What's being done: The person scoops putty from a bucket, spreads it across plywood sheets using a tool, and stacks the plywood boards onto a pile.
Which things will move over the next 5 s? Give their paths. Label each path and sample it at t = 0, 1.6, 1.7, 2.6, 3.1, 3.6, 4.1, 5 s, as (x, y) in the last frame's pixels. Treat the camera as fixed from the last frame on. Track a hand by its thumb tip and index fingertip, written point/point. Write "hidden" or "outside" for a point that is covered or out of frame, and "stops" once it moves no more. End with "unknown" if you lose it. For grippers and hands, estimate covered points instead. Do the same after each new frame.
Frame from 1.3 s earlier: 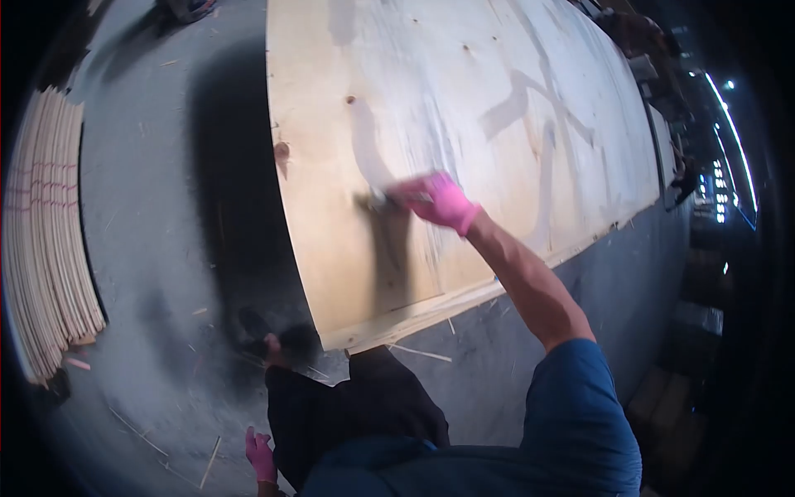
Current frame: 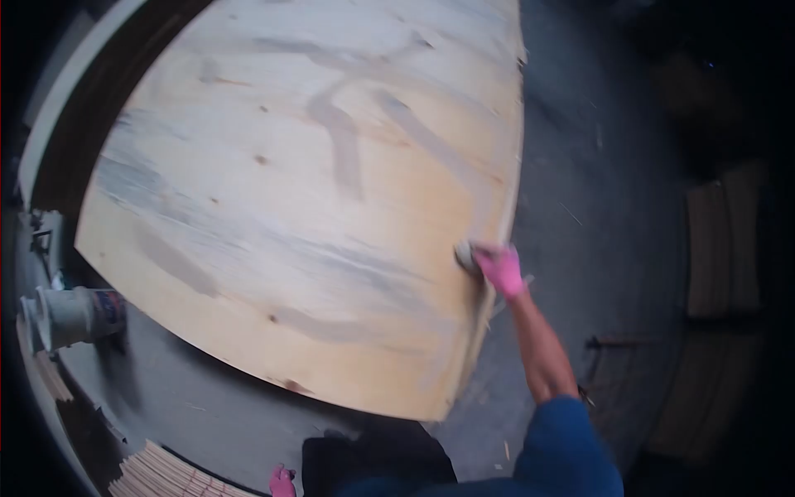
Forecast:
putty knife with grey putty: (467, 255) hidden (63, 169) (25, 319) hidden hidden hidden hidden
plywood sheet with grey streaks and knots: (317, 186) (317, 186) (317, 186) (317, 186) (317, 186) (241, 64) (183, 31) (103, 39)

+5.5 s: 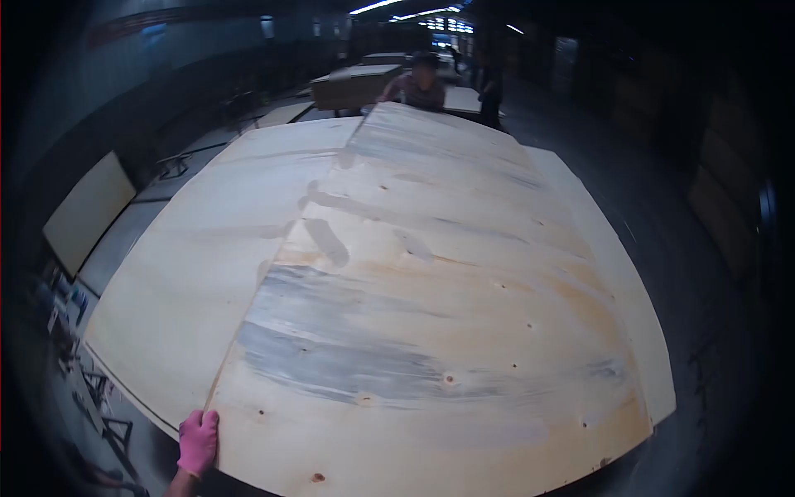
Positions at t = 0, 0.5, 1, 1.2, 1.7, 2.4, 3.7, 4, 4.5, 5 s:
plywood sheet with grey streaks and knots: (429, 242) (427, 222) (210, 237) (130, 267) (134, 318) (127, 272) (215, 273) stops
left hand: (213, 415)/(210, 426) (301, 448)/(309, 452) (268, 443)/(287, 450) (240, 451)/(257, 456) (178, 464)/(186, 471) (129, 402)/(137, 411) outside outside outside outside
right hand: (524, 404)/(504, 395) (371, 373)/(369, 355) (54, 280)/(67, 247) unknown

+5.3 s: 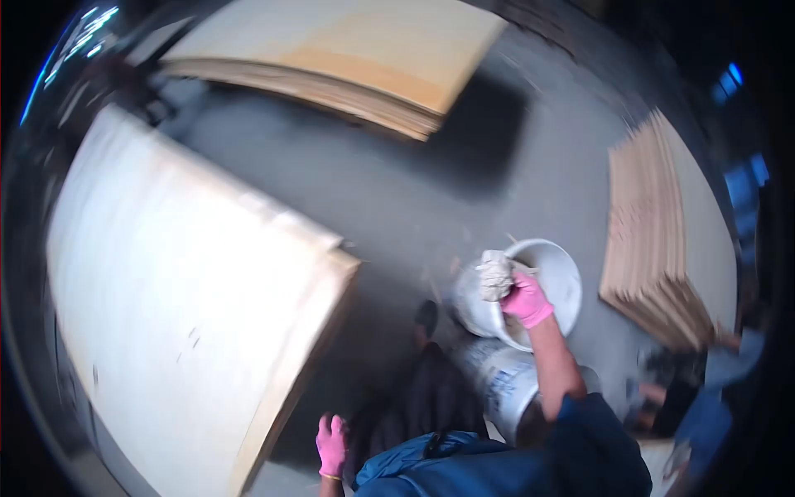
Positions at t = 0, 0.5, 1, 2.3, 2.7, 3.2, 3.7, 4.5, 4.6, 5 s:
putty knife with grey putty: (497, 276) (152, 463) outside outside outside outside outside outside outside (100, 409)
left hand: (337, 420)/(333, 414) outside outside (143, 469)/(129, 455) (122, 435)/(110, 422) unknown
right hand: (507, 274)/(488, 266) (169, 471)/(155, 465) outside outside outside outside outside outside outside (98, 414)/(102, 411)

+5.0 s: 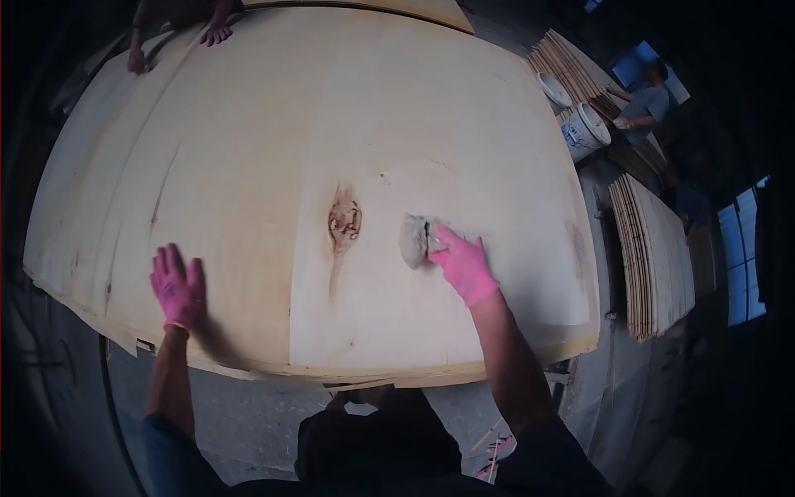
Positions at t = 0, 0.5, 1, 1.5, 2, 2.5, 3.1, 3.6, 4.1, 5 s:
putty knife with grey putty: (417, 240) (323, 236) (480, 332) (382, 350) (321, 114) (280, 241) (251, 351) (111, 264) (78, 279) (111, 132)
left hand: (203, 268)/(176, 248) (170, 268)/(146, 255) (159, 261)/(143, 238) (162, 260)/(146, 235) (148, 200)/(132, 185) (132, 216)/(122, 197) (87, 252)/(78, 241) (65, 250)/(61, 233) (53, 248)/(47, 238) (48, 203)/(44, 195)
right hand: (437, 232)/(432, 229) (323, 238)/(328, 228) (479, 342)/(485, 331) (390, 354)/(394, 346) (325, 98)/(339, 100) (291, 254)/(291, 237) (258, 358)/(258, 347) (110, 268)/(116, 265) (77, 276)/(82, 271) (109, 121)/(118, 117)

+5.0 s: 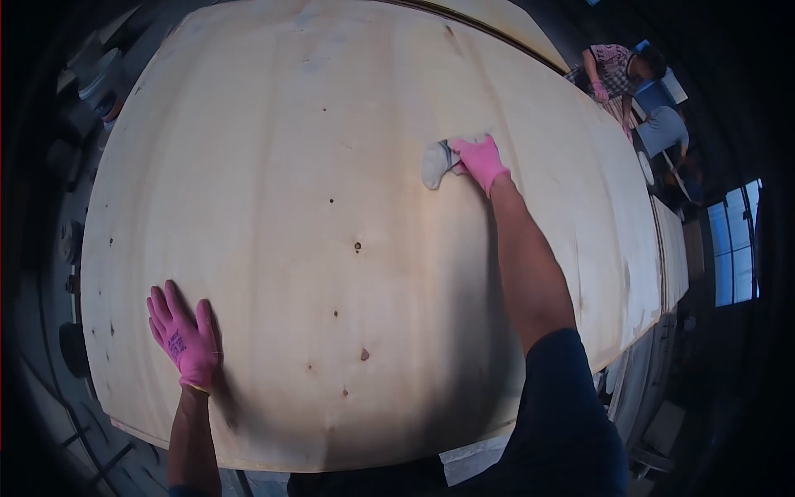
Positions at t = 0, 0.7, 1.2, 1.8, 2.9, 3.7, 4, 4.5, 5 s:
putty knife with grey putty: (439, 163) (451, 376) (385, 467) (359, 354) (88, 320) (118, 227) (318, 247) (287, 185) (187, 66)
left hand: (199, 304)/(164, 284) (127, 356)/(107, 338) (125, 362)/(103, 345) (98, 352)/(81, 329) (63, 335)/(62, 319) (123, 123)/(136, 96) (190, 93)/(211, 62) (194, 95)/(219, 63) (113, 83)/(119, 84)
right hand: (448, 145)/(451, 140) (460, 377)/(459, 360) (389, 470)/(388, 460) (363, 356)/(387, 354) (89, 317)/(92, 312) (118, 232)/(127, 231) (311, 267)/(323, 259) (286, 181)/(298, 186) (180, 69)/(187, 69)

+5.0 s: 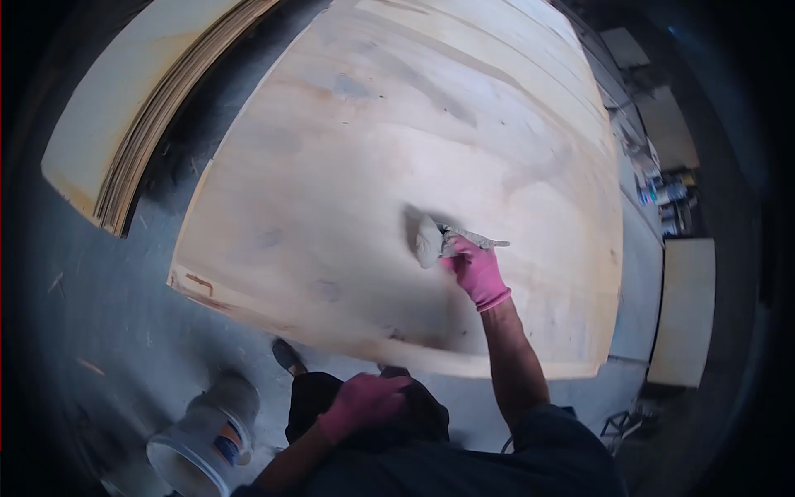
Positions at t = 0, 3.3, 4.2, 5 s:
putty knife with grey putty: (434, 241) (36, 139) (50, 146) (57, 120)
left hand: (393, 398)/(397, 382) (63, 97)/(68, 93) (80, 93)/(84, 86) (88, 76)/(91, 69)
right hand: (447, 248)/(444, 239) (33, 139)/(37, 139) (47, 151)/(48, 150) (54, 122)/(55, 123)

